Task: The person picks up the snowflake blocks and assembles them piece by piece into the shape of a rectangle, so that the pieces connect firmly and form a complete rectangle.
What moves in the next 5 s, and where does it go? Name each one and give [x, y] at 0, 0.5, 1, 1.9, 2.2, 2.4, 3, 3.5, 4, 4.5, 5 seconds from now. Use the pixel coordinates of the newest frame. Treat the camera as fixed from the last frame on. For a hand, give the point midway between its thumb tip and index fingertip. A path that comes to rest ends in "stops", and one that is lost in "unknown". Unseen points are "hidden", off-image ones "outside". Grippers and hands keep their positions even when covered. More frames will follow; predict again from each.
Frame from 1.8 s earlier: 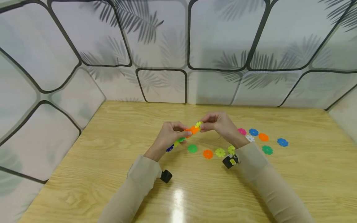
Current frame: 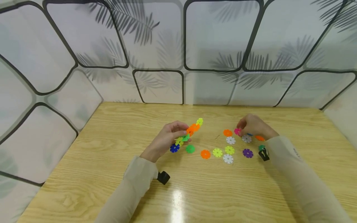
multicolored snowflake block chain: [189, 134] [191, 136] [187, 138] [190, 142] [187, 145] [187, 145] [187, 146] [191, 150] stops
pink snowflake block: [238, 131] [239, 130] [223, 121] [207, 128] [205, 130] [203, 132] [202, 132] [203, 131] [200, 130] [193, 128] [192, 129]
left hand: [188, 130] [190, 131] [193, 135] [197, 136] [196, 136] [195, 137] [195, 137] [197, 134] [198, 136] [195, 135] [194, 131]
right hand: [238, 132] [239, 130] [223, 119] [206, 125] [203, 128] [202, 130] [201, 130] [201, 128] [207, 123] [224, 125] [226, 130]

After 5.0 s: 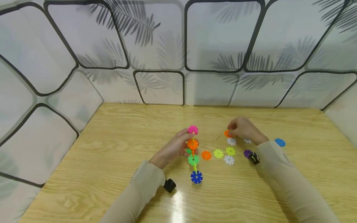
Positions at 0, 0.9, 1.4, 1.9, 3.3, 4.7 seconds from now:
multicolored snowflake block chain: [194, 152] [191, 153] [184, 153] [187, 155] [195, 155] [194, 153]
orange snowflake block: [228, 133] [227, 133] [219, 129] [211, 131] [200, 131] [197, 129]
right hand: [227, 130] [227, 134] [220, 129] [212, 133] [200, 133] [221, 133]

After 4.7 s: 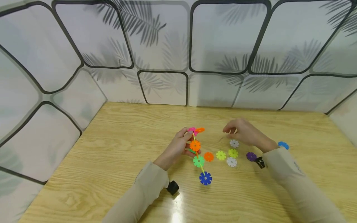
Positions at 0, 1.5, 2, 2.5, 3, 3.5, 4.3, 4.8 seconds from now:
white snowflake block: [234, 144] [231, 139] [216, 134] [209, 133] [208, 133] [207, 134] stops
right hand: [225, 134] [229, 139] [216, 132] [210, 130] [208, 131] [207, 133] [205, 132] [204, 133]

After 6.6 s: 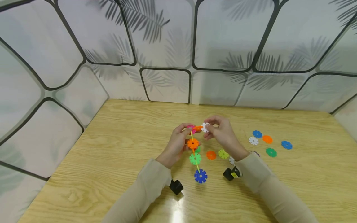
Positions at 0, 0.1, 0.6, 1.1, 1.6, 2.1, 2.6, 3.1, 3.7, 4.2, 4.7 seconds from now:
multicolored snowflake block chain: [194, 152] [194, 152] [192, 152] [189, 150] [187, 151] [191, 152] [191, 151] [190, 152] [191, 153] [190, 155] [188, 156]
pink snowflake block: [192, 129] [193, 129] [193, 129] [190, 130] [187, 130] [187, 128] [188, 128] [187, 129] [184, 129] stops
yellow-green snowflake block: [223, 154] [223, 154] [223, 154] [223, 154] [223, 154] [223, 154] [223, 154] [223, 154] [224, 150] [218, 133] [211, 129]
right hand: [205, 124] [206, 124] [208, 124] [207, 126] [202, 127] [202, 124] [220, 135] [222, 153] [223, 149] [219, 132] [213, 129]

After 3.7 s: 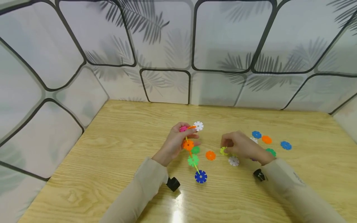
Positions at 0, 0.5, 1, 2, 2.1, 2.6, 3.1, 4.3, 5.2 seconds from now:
multicolored snowflake block chain: [191, 153] [189, 155] [187, 156] [190, 158] [191, 158] [197, 160] [206, 165] [199, 171] [205, 172]
pink snowflake block: [184, 129] [186, 132] [185, 132] [187, 133] [187, 133] [194, 139] [195, 148] [181, 160] [185, 166]
orange snowflake block: [192, 128] [193, 130] [193, 131] [194, 132] [194, 132] [200, 134] hidden [185, 152] [187, 159]
white snowflake block: [199, 126] [200, 129] [201, 131] [201, 132] [202, 132] [206, 132] [206, 137] [188, 146] [187, 152]
yellow-green snowflake block: [224, 151] [217, 133] [210, 129] [208, 130] [208, 130] [212, 128] [211, 132] [191, 138] [189, 143]
left hand: [193, 128] [197, 128] [198, 129] [199, 131] [199, 131] [202, 129] [206, 135] [188, 143] [186, 143]
right hand: [222, 150] [218, 132] [212, 130] [210, 132] [210, 132] [213, 128] [212, 131] [235, 142] [235, 153]

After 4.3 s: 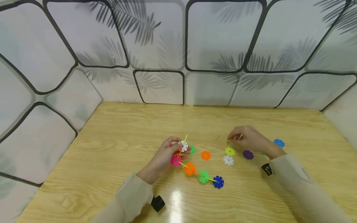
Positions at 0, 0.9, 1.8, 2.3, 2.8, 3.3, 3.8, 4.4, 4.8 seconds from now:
multicolored snowflake block chain: [194, 172] [200, 172] [200, 174] [190, 177] stops
pink snowflake block: [176, 160] [180, 167] [180, 172] [169, 176] [169, 175] [170, 175] [169, 174] [169, 174] [171, 165]
orange snowflake block: [180, 152] [181, 160] [180, 165] [169, 168] [170, 167] [171, 166] [170, 166] [170, 166] [174, 158]
white snowflake block: [183, 146] [182, 152] [180, 156] [170, 159] [171, 158] [171, 158] [171, 157] [171, 157] [178, 151]
yellow-green snowflake block: [186, 139] [183, 144] [181, 148] [171, 150] [172, 149] [173, 149] [173, 149] [173, 149] [180, 143]
yellow-green snowflake block: [230, 151] [231, 151] [225, 137] [230, 133] [233, 132] [236, 130] [241, 130] [243, 128] [244, 125]
left hand: [183, 143] [181, 143] [183, 146] [173, 148] [174, 146] [175, 146] [176, 146] [176, 145] [182, 140]
right hand: [229, 141] [229, 152] [224, 136] [230, 132] [232, 131] [235, 129] [239, 128] [242, 126] [242, 124]

